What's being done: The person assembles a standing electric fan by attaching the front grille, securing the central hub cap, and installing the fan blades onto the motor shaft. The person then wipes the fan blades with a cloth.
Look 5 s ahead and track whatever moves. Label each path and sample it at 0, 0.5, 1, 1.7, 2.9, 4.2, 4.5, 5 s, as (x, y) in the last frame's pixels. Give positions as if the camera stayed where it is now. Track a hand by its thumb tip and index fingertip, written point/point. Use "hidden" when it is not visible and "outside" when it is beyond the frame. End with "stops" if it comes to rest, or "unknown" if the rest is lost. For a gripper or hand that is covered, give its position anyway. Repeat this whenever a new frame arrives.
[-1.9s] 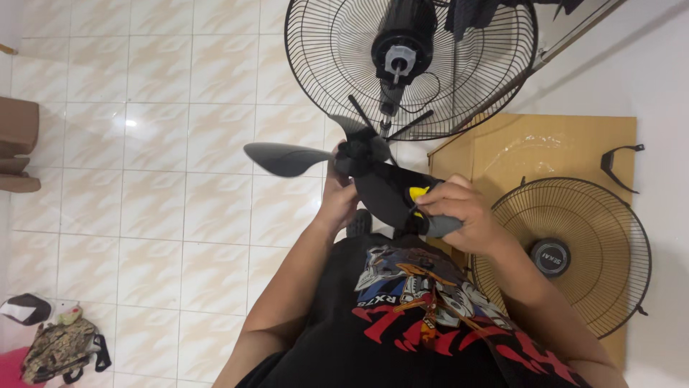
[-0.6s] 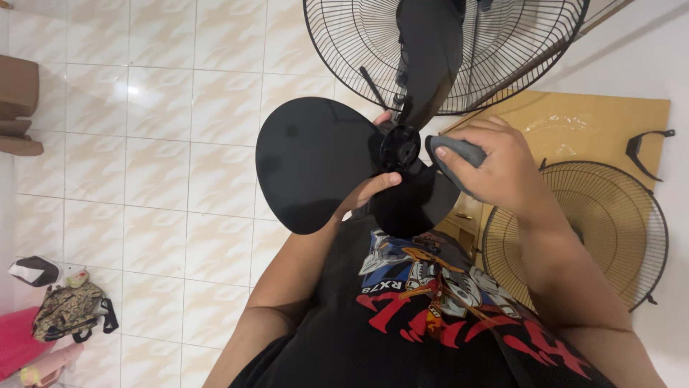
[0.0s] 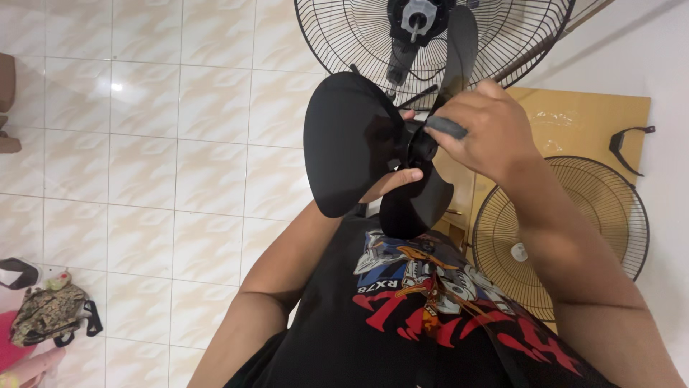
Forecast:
black three-blade fan propeller: (415, 145) (402, 130) (407, 135) (389, 130) (403, 118) (390, 143) (386, 141) (369, 146)
gray and yellow cloth: (446, 128) (492, 122) (444, 139) (475, 138) (553, 87) (432, 156) (421, 157) (443, 162)
left hand: (418, 174)/(411, 121) (402, 155)/(397, 108) (397, 161)/(404, 152) (381, 143)/(375, 158) (392, 143)/(387, 128) (391, 172)/(381, 123) (388, 172)/(374, 121) (382, 173)/(356, 125)
right hand: (432, 129)/(439, 120) (474, 119)/(488, 104) (426, 129)/(435, 123) (472, 111)/(479, 101) (514, 85)/(539, 66) (423, 138)/(423, 145) (420, 155)/(421, 138) (440, 152)/(432, 155)

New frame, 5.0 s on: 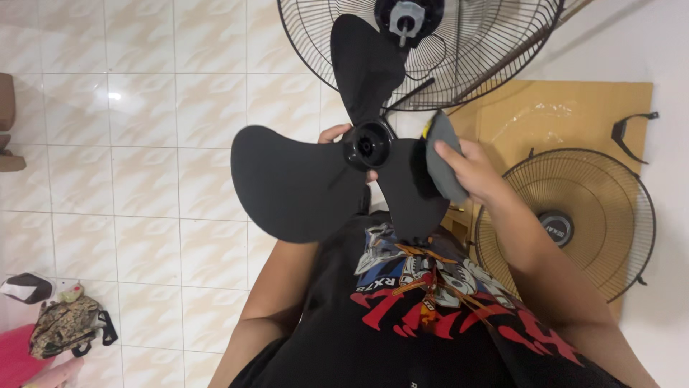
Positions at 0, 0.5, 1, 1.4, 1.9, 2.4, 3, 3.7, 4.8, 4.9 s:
black three-blade fan propeller: (367, 145) (402, 108) (387, 137) (383, 136) (384, 139) (402, 168) (442, 179) (447, 180) (460, 170) (457, 172)
gray and yellow cloth: (444, 157) (490, 152) (478, 159) (503, 136) (484, 126) (532, 98) (496, 103) (458, 130) (423, 133) (429, 134)
left hand: (381, 172)/(352, 125) (272, 122)/(275, 111) (390, 155)/(415, 134) (397, 157)/(402, 121) (407, 146)/(381, 118) (406, 121)/(393, 92) (439, 161)/(437, 136) (412, 144)/(413, 133) (388, 133)/(392, 126) (387, 137)/(389, 130)
right hand: (440, 147)/(433, 151) (480, 148)/(485, 136) (468, 156)/(471, 143) (501, 133)/(505, 120) (469, 135)/(482, 118) (562, 103)/(532, 84) (505, 104)/(497, 93) (486, 128)/(461, 111) (415, 146)/(433, 125) (423, 142)/(439, 127)

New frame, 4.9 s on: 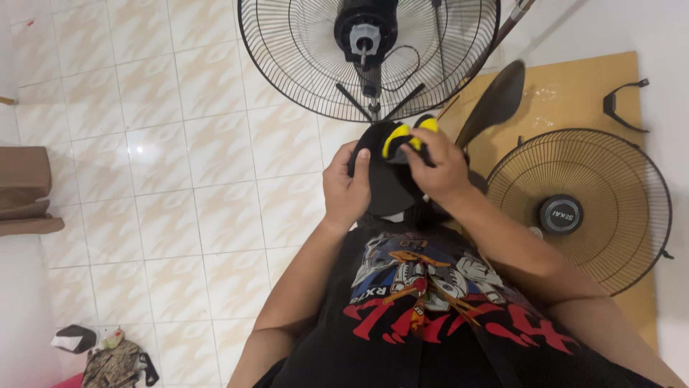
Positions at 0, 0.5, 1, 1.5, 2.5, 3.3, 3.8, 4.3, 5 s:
black three-blade fan propeller: (439, 170) (432, 164) (430, 170) (434, 165) (391, 208) (421, 186) (431, 184) (449, 163) (434, 129)
gray and yellow cloth: (409, 138) (462, 132) (474, 126) (516, 96) (414, 158) (446, 108) (411, 108) (452, 128) (465, 128)
left hand: (365, 149)/(368, 141) (333, 147)/(340, 139) (330, 157)/(335, 149) (346, 165)/(334, 146) (403, 170)/(402, 167) (391, 168)/(395, 155) (392, 158)/(389, 170) (375, 151)/(378, 151) (352, 158)/(358, 159)
right hand: (405, 147)/(417, 130) (447, 141)/(482, 113) (471, 126)/(493, 109) (510, 80)/(538, 68) (406, 158)/(418, 141) (446, 104)/(430, 113) (415, 126)/(423, 104) (441, 143)/(468, 126) (442, 131)/(458, 118)

